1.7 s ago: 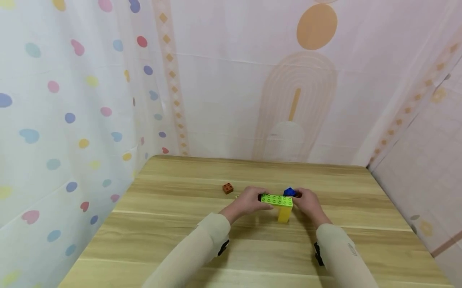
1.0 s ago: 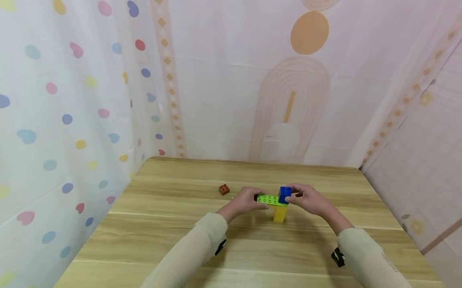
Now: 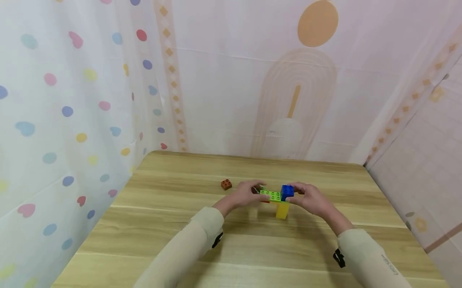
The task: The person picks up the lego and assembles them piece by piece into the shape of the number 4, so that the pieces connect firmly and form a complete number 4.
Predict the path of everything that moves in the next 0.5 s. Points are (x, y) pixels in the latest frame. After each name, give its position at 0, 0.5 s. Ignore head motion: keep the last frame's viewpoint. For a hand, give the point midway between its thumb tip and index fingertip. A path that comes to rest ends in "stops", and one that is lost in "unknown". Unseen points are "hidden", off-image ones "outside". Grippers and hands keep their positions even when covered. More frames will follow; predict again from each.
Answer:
left hand: (256, 189) (237, 182)

